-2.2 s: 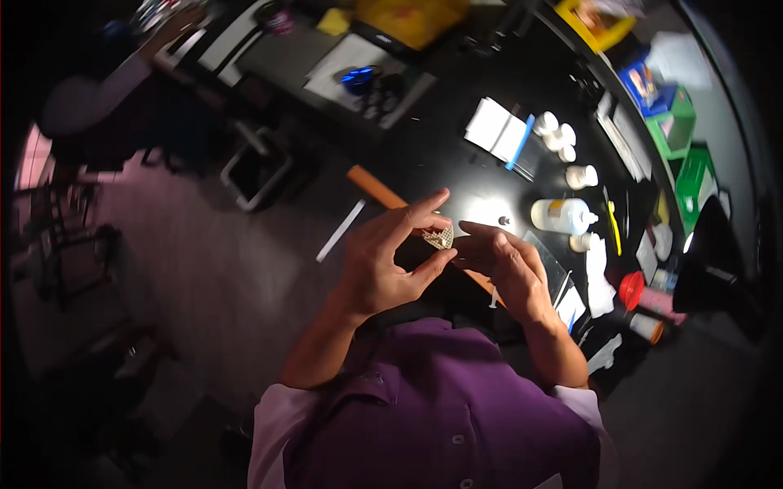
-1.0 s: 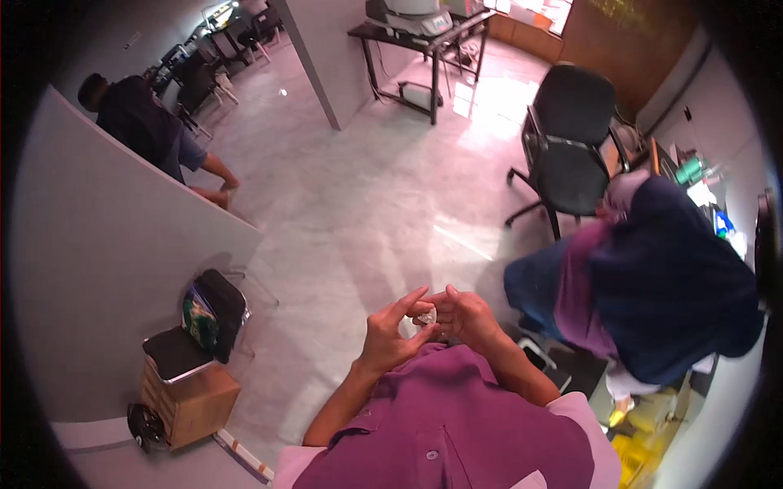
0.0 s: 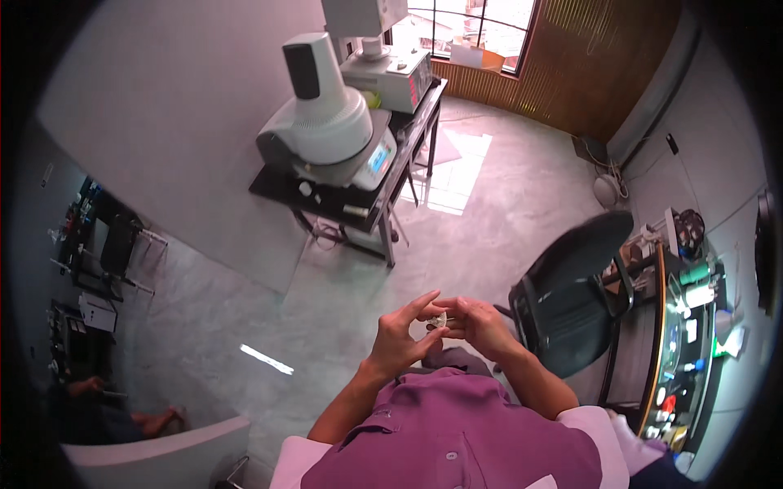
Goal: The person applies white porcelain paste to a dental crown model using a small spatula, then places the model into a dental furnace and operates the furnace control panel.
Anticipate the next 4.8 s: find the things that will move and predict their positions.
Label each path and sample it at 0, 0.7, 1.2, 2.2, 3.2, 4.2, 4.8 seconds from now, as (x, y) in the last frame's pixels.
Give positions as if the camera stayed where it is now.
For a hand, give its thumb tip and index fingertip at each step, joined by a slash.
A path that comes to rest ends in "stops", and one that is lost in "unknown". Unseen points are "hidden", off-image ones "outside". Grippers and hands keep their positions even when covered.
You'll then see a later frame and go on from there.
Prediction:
wedge-shaped honeycomb firing tray with crown: (438, 322) (445, 91) (438, 68) (399, 47) (376, 45) hidden hidden
left hand: (443, 328)/(437, 287) (450, 97)/(435, 69) (444, 70)/(418, 53) (440, 63)/(416, 55) (439, 89)/(418, 86) (452, 99)/(434, 100) (477, 134)/(464, 135)
right hand: (459, 296)/(434, 302) (451, 93)/(447, 91) (443, 69)/(439, 70) (404, 47)/(400, 47) (372, 44)/(368, 43) (428, 53)/(420, 48) (436, 91)/(425, 72)

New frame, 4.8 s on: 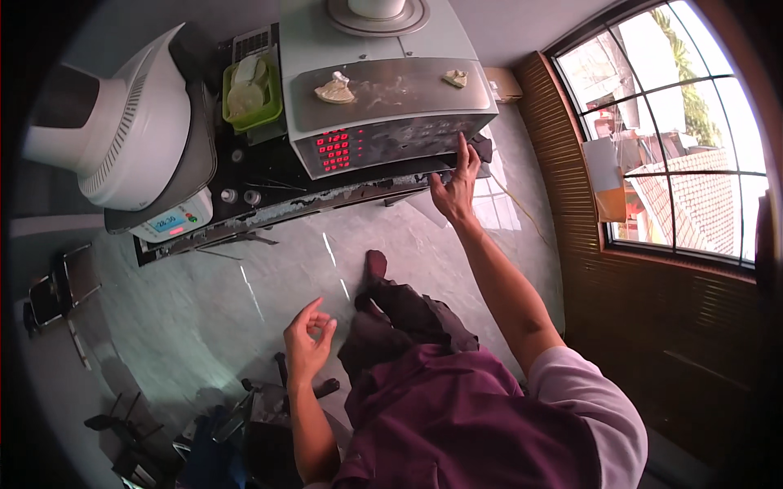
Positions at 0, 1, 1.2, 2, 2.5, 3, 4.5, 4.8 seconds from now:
left hand: (333, 321)/(321, 297) (264, 214)/(279, 207) (261, 219)/(278, 215) (257, 220)/(278, 217) (258, 218)/(280, 215) (253, 216)/(271, 212) (242, 215)/(248, 207) (246, 214)/(251, 207)
right hand: (435, 176)/(463, 133) (429, 174)/(456, 138) (426, 176)/(454, 147) (430, 175)/(456, 146) (422, 177)/(448, 142) (418, 177)/(441, 140) (420, 177)/(433, 136) (423, 176)/(431, 135)

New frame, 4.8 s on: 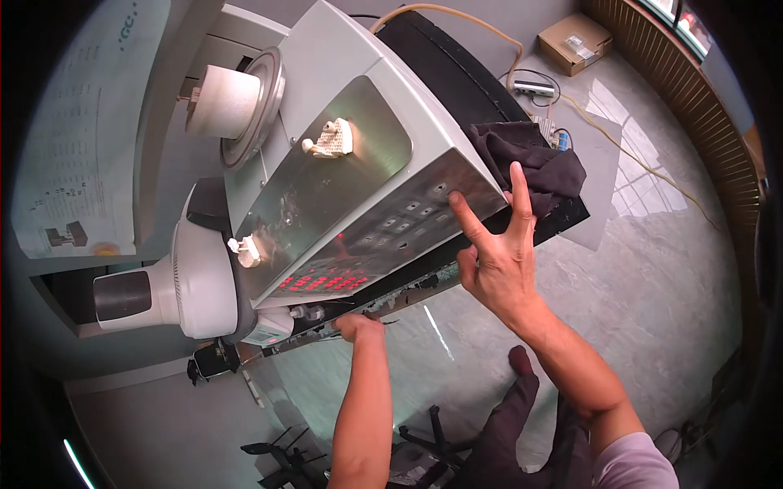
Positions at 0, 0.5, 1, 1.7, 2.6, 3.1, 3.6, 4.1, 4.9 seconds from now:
small white dental crown: hidden hidden hidden hidden hidden hidden hidden (366, 126) (303, 273)
left hand: (335, 314)/(345, 302) (334, 313)/(342, 303) (333, 306)/(338, 297) (346, 318)/(375, 313) (389, 350)/(405, 350) (418, 361)/(425, 360) (417, 359)/(422, 358) (361, 332)/(354, 334) (265, 293)/(262, 290)
right hand: (483, 250)/(448, 199) (487, 250)/(463, 199) (486, 250)/(469, 201) (513, 234)/(506, 214) (401, 149)/(373, 121) (397, 144)/(377, 134) (393, 129)/(377, 120) (374, 114)/(372, 112) (313, 277)/(300, 256)

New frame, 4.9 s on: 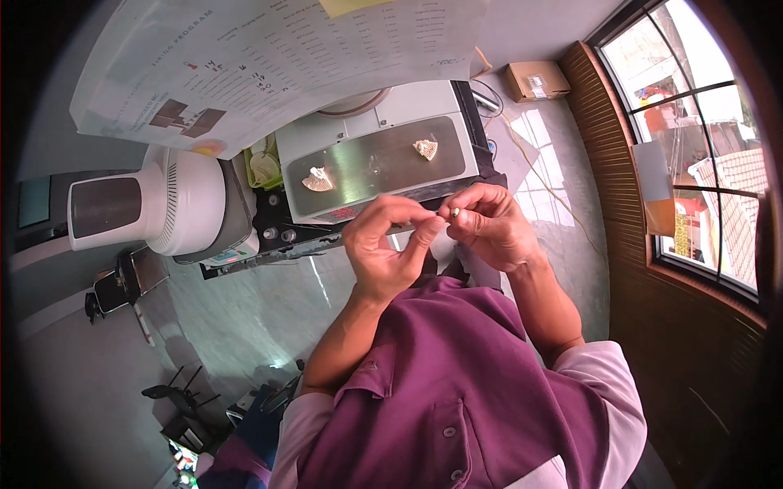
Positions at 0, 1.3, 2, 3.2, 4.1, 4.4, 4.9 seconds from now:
small white dental crown: (455, 213) (410, 231) (394, 235) hidden hidden hidden hidden
left hand: (433, 216)/(428, 215) (404, 238)/(383, 237) (384, 236)/(381, 229) (230, 366)/(227, 361) (159, 384)/(159, 383) (158, 392)/(160, 389) (157, 414)/(158, 412)
right hand: (462, 215)/(455, 207) (431, 158)/(430, 100) (445, 160)/(446, 141) (224, 356)/(228, 353) (144, 368)/(145, 365) (146, 379)/(146, 378) (149, 399)/(149, 398)

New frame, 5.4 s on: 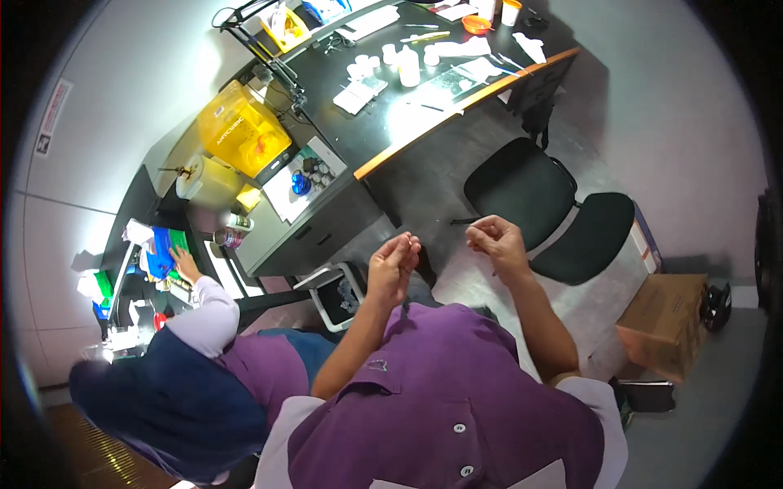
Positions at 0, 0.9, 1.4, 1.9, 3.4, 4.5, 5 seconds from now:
small white dental crown: hidden (384, 96) (383, 80) (385, 76) (390, 72) (389, 75) (395, 79)
left hand: (401, 238)/(407, 236) (363, 93)/(372, 97) (372, 83)/(382, 88) (384, 78)/(386, 76) (390, 71)/(385, 66) (392, 76)/(386, 75) (391, 76)/(388, 73)
right hand: (470, 230)/(471, 229) (388, 91)/(389, 90) (387, 80)/(385, 74) (390, 77)/(389, 78) (392, 79)/(388, 79) (392, 75)/(389, 75) (403, 86)/(401, 86)

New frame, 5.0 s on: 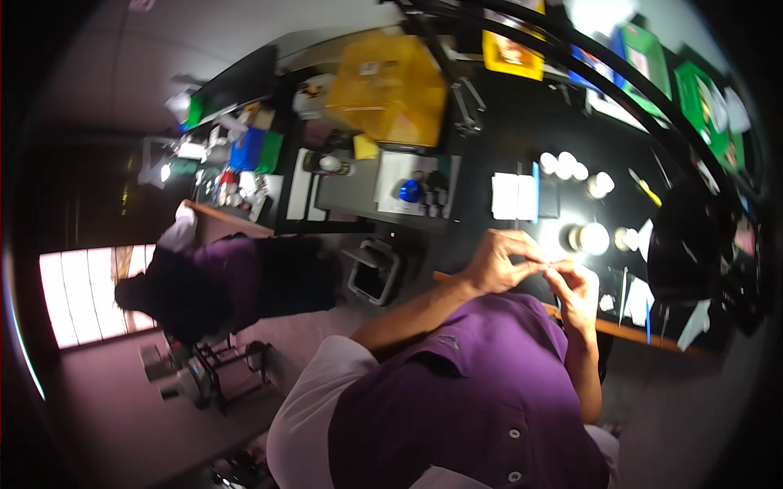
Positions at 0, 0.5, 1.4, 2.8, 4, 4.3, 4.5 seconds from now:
small white dental crown: (547, 265) (549, 264) (536, 259) (538, 261) (541, 262) (529, 252) (523, 248)
left hand: (543, 266)/(544, 261) (543, 265)/(544, 256) (530, 264)/(531, 223) (533, 264)/(536, 238) (539, 264)/(544, 246) (529, 246)/(529, 248) (522, 243)/(521, 244)
right hand: (547, 274)/(546, 270) (548, 273)/(548, 271) (539, 271)/(537, 261) (557, 270)/(552, 249) (545, 274)/(539, 265) (523, 273)/(527, 269) (517, 276)/(521, 272)

